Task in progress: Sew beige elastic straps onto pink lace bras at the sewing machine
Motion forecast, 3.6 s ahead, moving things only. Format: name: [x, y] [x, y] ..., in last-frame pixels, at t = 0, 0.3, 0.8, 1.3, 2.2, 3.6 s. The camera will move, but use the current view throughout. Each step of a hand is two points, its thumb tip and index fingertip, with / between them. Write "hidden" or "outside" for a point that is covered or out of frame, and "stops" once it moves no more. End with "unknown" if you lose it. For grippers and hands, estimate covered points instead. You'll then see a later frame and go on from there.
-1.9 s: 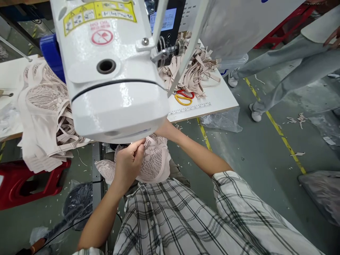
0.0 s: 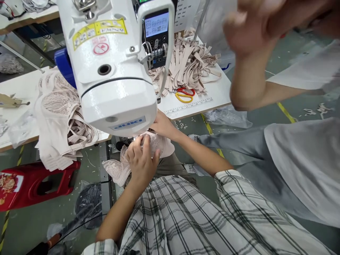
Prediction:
pink lace bra: [158, 146] [158, 146] [159, 146] [157, 147] [157, 148] [149, 149]
left hand: [156, 149]/[147, 136] [156, 149]/[148, 137] [155, 149]/[147, 136] [155, 149]/[147, 135] [155, 150]/[147, 135] [128, 143]/[134, 142]
right hand: [144, 121]/[142, 121] [144, 120]/[143, 121] [144, 120]/[142, 119] [144, 120]/[143, 119] [144, 120]/[143, 120] [150, 135]/[151, 130]

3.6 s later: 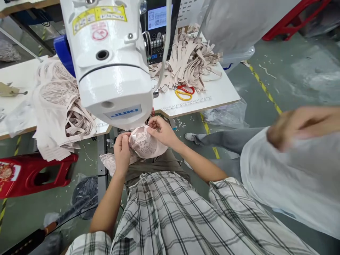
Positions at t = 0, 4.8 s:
pink lace bra: [146, 143] [153, 141]
left hand: [125, 135]/[131, 136] [153, 153]/[151, 155]
right hand: [146, 129]/[149, 124] [162, 146]/[161, 145]

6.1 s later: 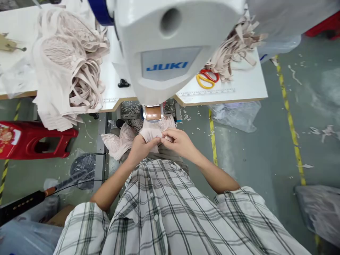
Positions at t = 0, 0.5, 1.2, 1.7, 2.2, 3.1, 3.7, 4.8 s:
pink lace bra: [156, 130] [159, 126] [165, 124] [163, 124] [159, 135] [147, 116] [144, 117] [145, 118]
beige elastic strap: hidden hidden hidden hidden [187, 134] [167, 112] hidden hidden
left hand: [162, 138]/[160, 139] [161, 136]/[160, 134] [164, 134]/[161, 138] [167, 130]/[163, 133] [119, 143]/[131, 114] [150, 129]/[153, 115] [152, 130]/[155, 113] [153, 124]/[152, 107]
right hand: [162, 140]/[162, 141] [169, 135]/[169, 132] [167, 135]/[165, 135] [167, 131]/[166, 134] [169, 127]/[161, 127] [163, 108]/[158, 107] [166, 115]/[157, 113] unknown

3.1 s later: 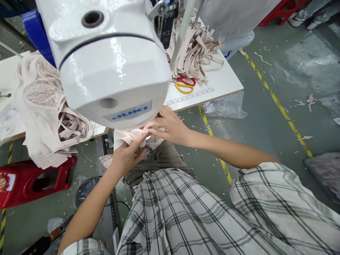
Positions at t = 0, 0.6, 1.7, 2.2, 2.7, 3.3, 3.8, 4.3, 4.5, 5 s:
pink lace bra: [137, 138] [134, 140] [136, 140] [139, 139] [137, 138] [138, 137] [175, 141] [164, 149] [161, 141] [154, 141]
left hand: [143, 149]/[143, 135] [146, 149]/[144, 133] [145, 143]/[140, 128] [145, 143]/[140, 128] [146, 144]/[141, 128] [151, 147]/[127, 130] [167, 169]/[168, 155] [161, 150]/[157, 153] [154, 149]/[155, 154] [149, 146]/[147, 154]
right hand: [149, 129]/[145, 128] [155, 134]/[145, 134] unknown

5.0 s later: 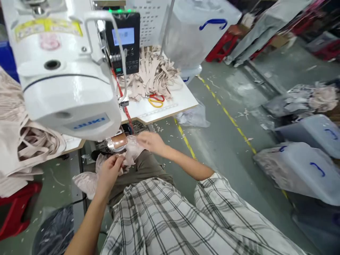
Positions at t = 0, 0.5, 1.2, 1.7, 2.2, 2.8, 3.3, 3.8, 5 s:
pink lace bra: [130, 150] [121, 160] [127, 154] [125, 155] [124, 155] [124, 157] [137, 155] [113, 151] [114, 149]
red and yellow scissors: [155, 101] [157, 117] [146, 163] [144, 164] [146, 164] [158, 98] stops
left hand: [125, 155]/[123, 164] [116, 161]/[119, 168] [119, 163]/[119, 168] [116, 161]/[118, 167] [113, 161]/[116, 169] [120, 162]/[123, 165] [126, 170]/[134, 154] [131, 162]/[122, 148] [124, 156]/[117, 140]
right hand: [140, 135]/[136, 133] [156, 120]/[155, 115] [145, 167]/[141, 160] [141, 173]/[136, 161] [141, 169]/[136, 162] [139, 143]/[135, 135] [138, 144]/[140, 148] [124, 136]/[126, 135] [118, 124]/[118, 126]

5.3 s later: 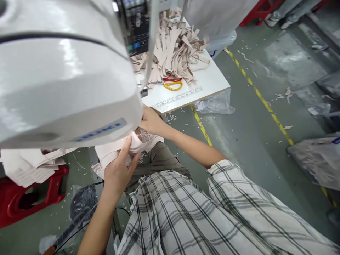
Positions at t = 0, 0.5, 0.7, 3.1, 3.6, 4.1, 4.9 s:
pink lace bra: [127, 147] [127, 147] [128, 146] hidden [216, 141] [182, 174] [161, 158]
right hand: [129, 119]/[127, 119] [135, 115]/[135, 114] [137, 115]/[137, 115] unknown

